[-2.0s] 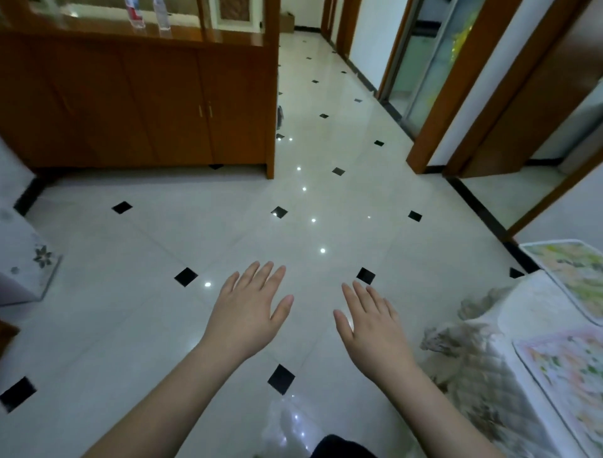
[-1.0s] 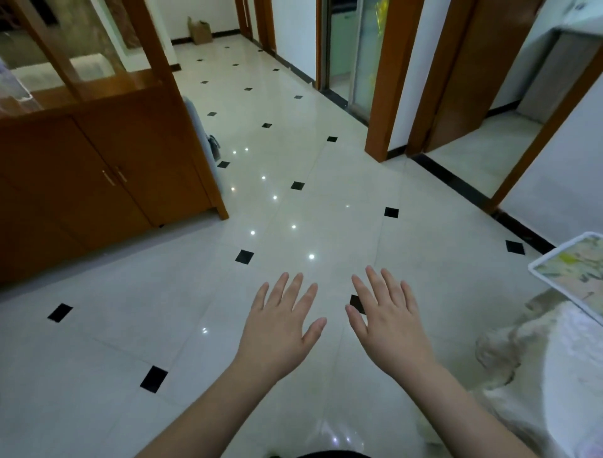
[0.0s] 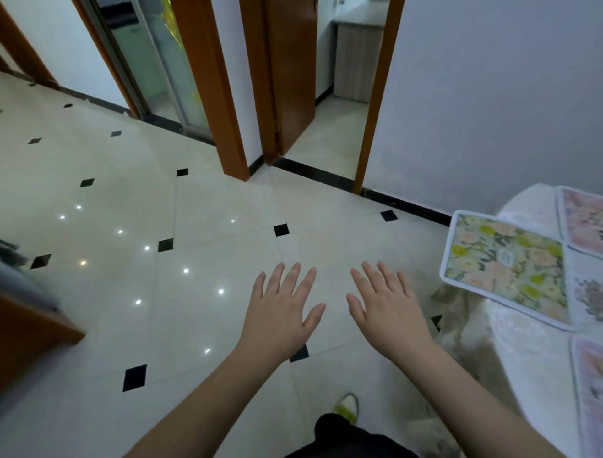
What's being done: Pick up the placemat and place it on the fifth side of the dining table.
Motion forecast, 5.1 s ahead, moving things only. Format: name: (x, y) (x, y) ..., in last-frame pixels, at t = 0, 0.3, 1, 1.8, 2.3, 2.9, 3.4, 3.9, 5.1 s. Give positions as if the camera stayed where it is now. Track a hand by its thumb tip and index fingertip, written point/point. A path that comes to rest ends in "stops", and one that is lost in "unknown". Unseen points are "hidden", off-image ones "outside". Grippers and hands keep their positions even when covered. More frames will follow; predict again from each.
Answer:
left hand: (324, 302)/(313, 269) (362, 240)/(352, 209) (382, 190)/(378, 174) (423, 176)/(432, 167) (489, 198)/(501, 197) (526, 217)/(537, 229) (508, 249)/(526, 262) (513, 231)/(531, 239) (523, 225)/(535, 229)
right hand: (353, 297)/(361, 284) (388, 253)/(392, 246) (400, 204)/(408, 208) (446, 190)/(459, 196) (494, 207)/(508, 215) (513, 238)/(532, 249) (511, 256)/(530, 272) (514, 288)/(542, 311) (524, 278)/(528, 289)

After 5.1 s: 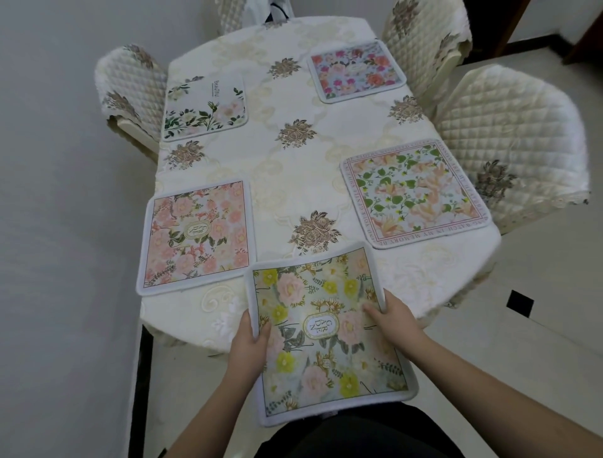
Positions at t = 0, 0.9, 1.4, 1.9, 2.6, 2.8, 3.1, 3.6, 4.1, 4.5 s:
green and yellow floral placemat: (321, 326) (309, 327) (385, 386) outside outside outside outside outside outside outside
left hand: (267, 321)/(259, 306) (245, 311)/(243, 296) (316, 344)/(319, 331) outside outside outside outside outside outside outside
right hand: (363, 302)/(364, 293) (385, 353)/(384, 337) (472, 449)/(472, 434) outside outside outside outside outside outside outside

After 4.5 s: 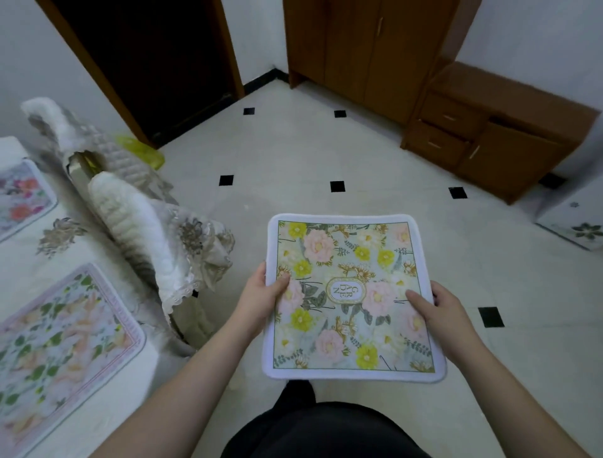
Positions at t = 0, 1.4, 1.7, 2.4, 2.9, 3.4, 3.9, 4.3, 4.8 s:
green and yellow floral placemat: (346, 291) (265, 119) (223, 110) (154, 92) (129, 72) (108, 51) (89, 47) (50, 50) (10, 59)
left hand: (286, 276)/(285, 266) (227, 130)/(216, 118) (186, 124)/(177, 116) (119, 109)/(110, 99) (95, 87)/(84, 79) (76, 65)/(67, 60) (58, 62)/(47, 51) (22, 68)/(7, 57) outside
right hand: (408, 292)/(407, 290) (301, 106)/(299, 103) (255, 93)/(254, 92) (182, 72)/(181, 72) (154, 56)/(152, 55) (132, 36)/(129, 35) (112, 32)/(109, 30) (72, 34)/(67, 30) (29, 41)/(26, 42)

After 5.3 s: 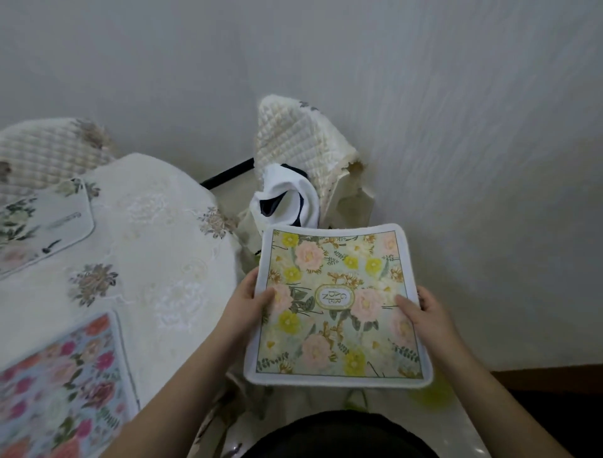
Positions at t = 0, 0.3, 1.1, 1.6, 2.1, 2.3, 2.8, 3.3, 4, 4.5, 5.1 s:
green and yellow floral placemat: (334, 297) (309, 273) (208, 250) (173, 240) (163, 226) (161, 233) stops
left hand: (272, 289)/(274, 268) (248, 280)/(239, 262) (152, 281)/(138, 270) (132, 277)/(122, 274) (157, 270)/(162, 270) (160, 273)/(165, 274) (160, 282)/(165, 286) (119, 263)/(116, 268) (136, 280)/(112, 287) (144, 271)/(121, 277) (186, 255)/(161, 259)
right hand: (396, 295)/(395, 290) (363, 255)/(361, 250) (241, 213)/(238, 211) (193, 198)/(190, 198) (151, 189)/(153, 188) (143, 192)/(140, 194) (152, 197)/(146, 203) (135, 251)/(113, 254) (121, 230)/(105, 228) (129, 227)/(122, 230) (162, 213)/(147, 211)

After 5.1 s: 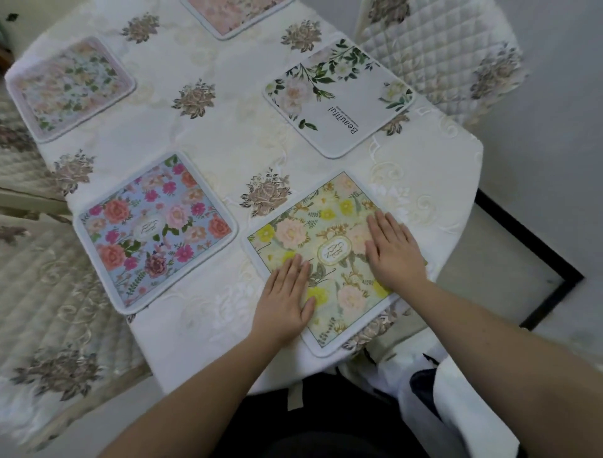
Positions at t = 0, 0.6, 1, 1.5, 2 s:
left hand: (311, 296)/(303, 263) (293, 302)/(284, 272) (337, 319)/(329, 290) (323, 323)/(324, 288) (272, 267)/(262, 233)
right hand: (370, 239)/(373, 215) (389, 242)/(395, 220) (335, 299)/(336, 275) (360, 283)/(372, 253) (400, 267)/(426, 245)

